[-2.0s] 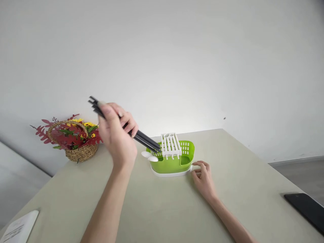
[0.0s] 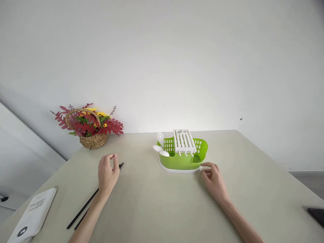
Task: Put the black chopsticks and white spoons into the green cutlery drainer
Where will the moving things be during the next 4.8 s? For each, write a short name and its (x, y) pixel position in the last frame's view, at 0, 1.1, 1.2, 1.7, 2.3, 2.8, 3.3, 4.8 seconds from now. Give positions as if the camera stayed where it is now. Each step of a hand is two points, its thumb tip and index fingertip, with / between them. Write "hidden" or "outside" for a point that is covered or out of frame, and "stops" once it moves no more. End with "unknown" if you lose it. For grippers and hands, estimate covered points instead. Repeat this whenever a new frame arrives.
left hand: (116, 157)/(116, 157) (171, 157)/(168, 135) (171, 156)/(169, 138) (168, 152)/(169, 145) (169, 148)/(167, 133) (170, 147)/(166, 133) (168, 144)/(165, 136) (170, 142)/(166, 146)

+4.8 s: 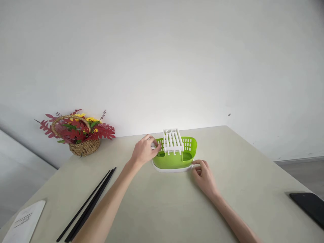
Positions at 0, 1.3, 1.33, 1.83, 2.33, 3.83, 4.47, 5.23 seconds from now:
bunch of white spoons: (153, 146) (136, 135) (135, 135) (125, 151) hidden (116, 194) stops
left hand: (160, 144)/(157, 148) (119, 115)/(122, 121) (118, 115)/(121, 121) (112, 130)/(110, 134) unknown

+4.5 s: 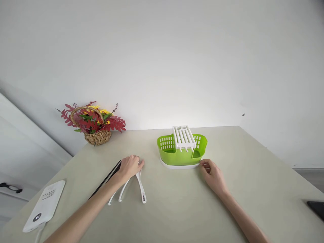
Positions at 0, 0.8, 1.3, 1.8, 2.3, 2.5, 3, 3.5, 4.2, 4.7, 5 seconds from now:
green cutlery drainer: (182, 148) (182, 148) (182, 146) (152, 138) (134, 139) (130, 139) stops
left hand: (143, 161)/(138, 166) (157, 143)/(157, 143) (193, 149)/(193, 134) (155, 135)/(156, 126) (132, 134)/(133, 127) (129, 136)/(129, 128) (158, 153)/(160, 144) (174, 202)/(173, 212) (173, 205)/(174, 214) stops

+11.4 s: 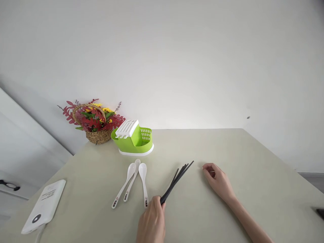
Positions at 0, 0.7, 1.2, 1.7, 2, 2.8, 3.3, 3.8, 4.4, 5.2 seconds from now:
bunch of black chopsticks: (172, 186) (177, 194) (176, 199) stops
bunch of white spoons: (132, 181) (132, 181) (132, 181) (132, 181) (136, 179) (137, 179) (138, 178) (139, 177) (198, 188) (209, 195)
left hand: (161, 205)/(163, 208) (169, 213)/(169, 201) (147, 200)/(141, 186) (139, 194)/(124, 182) (145, 190)/(133, 176) (139, 183)/(128, 177) (139, 181)/(132, 184) (139, 181)/(135, 188) (195, 192)/(192, 198) (207, 200)/(201, 199)
right hand: (205, 170)/(204, 170) (205, 170)/(204, 170) (206, 170)/(204, 170) (206, 170)/(204, 170) (205, 170)/(204, 170) (205, 170)/(204, 170) (205, 170)/(204, 170) (205, 170)/(204, 170) (222, 164)/(221, 163) (226, 162)/(225, 161)

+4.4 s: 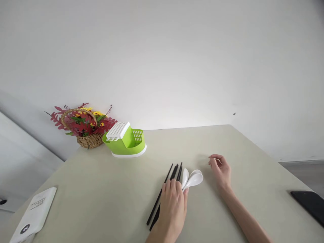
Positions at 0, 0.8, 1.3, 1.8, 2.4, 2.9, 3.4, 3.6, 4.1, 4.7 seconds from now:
bunch of white spoons: (187, 184) (199, 189) (198, 194) stops
green cutlery drainer: (125, 141) (125, 141) (125, 141) (125, 141) (130, 141) (168, 139) (186, 141) stops
left hand: (184, 188)/(182, 194) (197, 195)/(192, 194) (190, 186)/(180, 176) (125, 136)/(117, 127) (130, 137)/(125, 129) (176, 137)/(172, 128) (196, 141)/(193, 130) (179, 150)/(178, 139) (153, 204)/(152, 187) (155, 208)/(153, 189)

